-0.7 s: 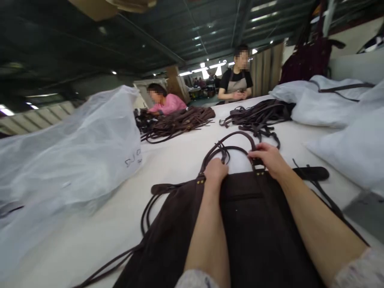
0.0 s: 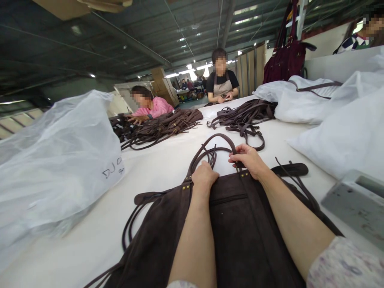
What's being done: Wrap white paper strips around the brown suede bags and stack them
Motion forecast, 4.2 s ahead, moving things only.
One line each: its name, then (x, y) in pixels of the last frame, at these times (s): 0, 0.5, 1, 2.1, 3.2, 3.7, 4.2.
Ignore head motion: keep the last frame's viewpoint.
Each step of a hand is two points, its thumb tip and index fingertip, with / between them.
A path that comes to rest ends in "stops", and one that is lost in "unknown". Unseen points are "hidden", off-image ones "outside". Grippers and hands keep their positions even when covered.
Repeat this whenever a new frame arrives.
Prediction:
brown suede bag: (231, 236) (227, 230) (231, 230) (233, 220) (261, 188) (249, 200) (247, 194)
left hand: (216, 175)/(208, 167) (216, 164)/(218, 161) (235, 159)/(238, 158) (209, 160)/(212, 158) (197, 116)/(198, 121) (203, 129)/(197, 127) (202, 129)/(198, 127)
right hand: (231, 158)/(235, 153) (234, 148)/(235, 144) (232, 152)/(229, 140) (221, 150)/(222, 139) unknown

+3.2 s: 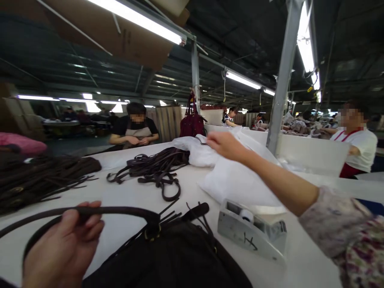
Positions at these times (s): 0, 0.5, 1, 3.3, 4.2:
brown suede bag: (174, 264) outside (155, 287) outside outside
small white paper tie: hidden hidden hidden (143, 222) (133, 204)
left hand: (91, 200)/(91, 207) (99, 214)/(89, 215) (99, 214)/(91, 213) (91, 226)/(103, 232) (85, 226)/(91, 222)

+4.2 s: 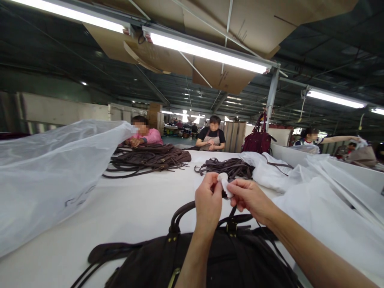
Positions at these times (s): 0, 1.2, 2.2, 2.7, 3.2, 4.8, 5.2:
brown suede bag: (222, 268) (217, 274) outside outside outside outside outside
wide white paper strip: hidden hidden (205, 215) (204, 211) outside (236, 210) (235, 196)
small white paper tie: (224, 184) (223, 183) (210, 193) (210, 193) (210, 193) hidden hidden
left hand: (220, 183)/(222, 182) (215, 185)/(220, 183) (200, 214)/(198, 216) (194, 209)/(195, 206) outside/(168, 287) unknown
right hand: (227, 185)/(228, 192) (222, 170)/(225, 173) (210, 220)/(215, 213) (215, 214)/(215, 209) outside unknown

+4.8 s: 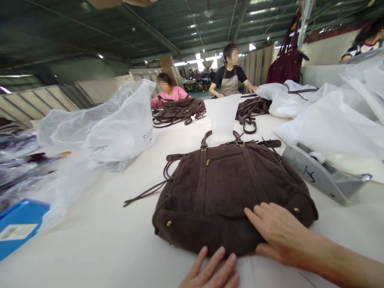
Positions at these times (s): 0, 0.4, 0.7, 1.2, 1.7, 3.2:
brown suede bag: (231, 192) (226, 181) (232, 193) (240, 192) (233, 183) (237, 179)
wide white paper strip: (222, 124) (222, 116) (216, 122) (212, 133) stops
right hand: (260, 246)/(247, 214) (258, 199)/(258, 198) (268, 241)/(260, 222) (266, 244)/(248, 222) (257, 207)/(252, 198) (259, 189)/(249, 181)

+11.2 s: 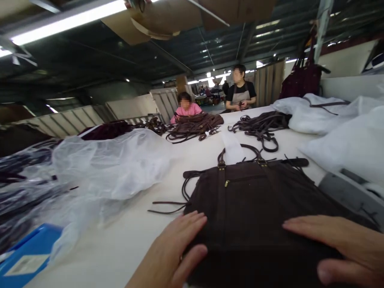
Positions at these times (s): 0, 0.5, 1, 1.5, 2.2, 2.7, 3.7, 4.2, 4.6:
brown suede bag: (261, 212) (260, 212) (257, 211) (260, 217) (246, 206) (255, 197) (253, 197) (252, 199) (247, 206)
left hand: (198, 242)/(204, 215) (238, 245)/(242, 247) (244, 261)/(246, 264) (242, 278)/(252, 267) (299, 244)/(310, 221) (294, 241)/(309, 221) (286, 242)/(325, 244) (288, 245)/(327, 247) (294, 258)/(331, 257)

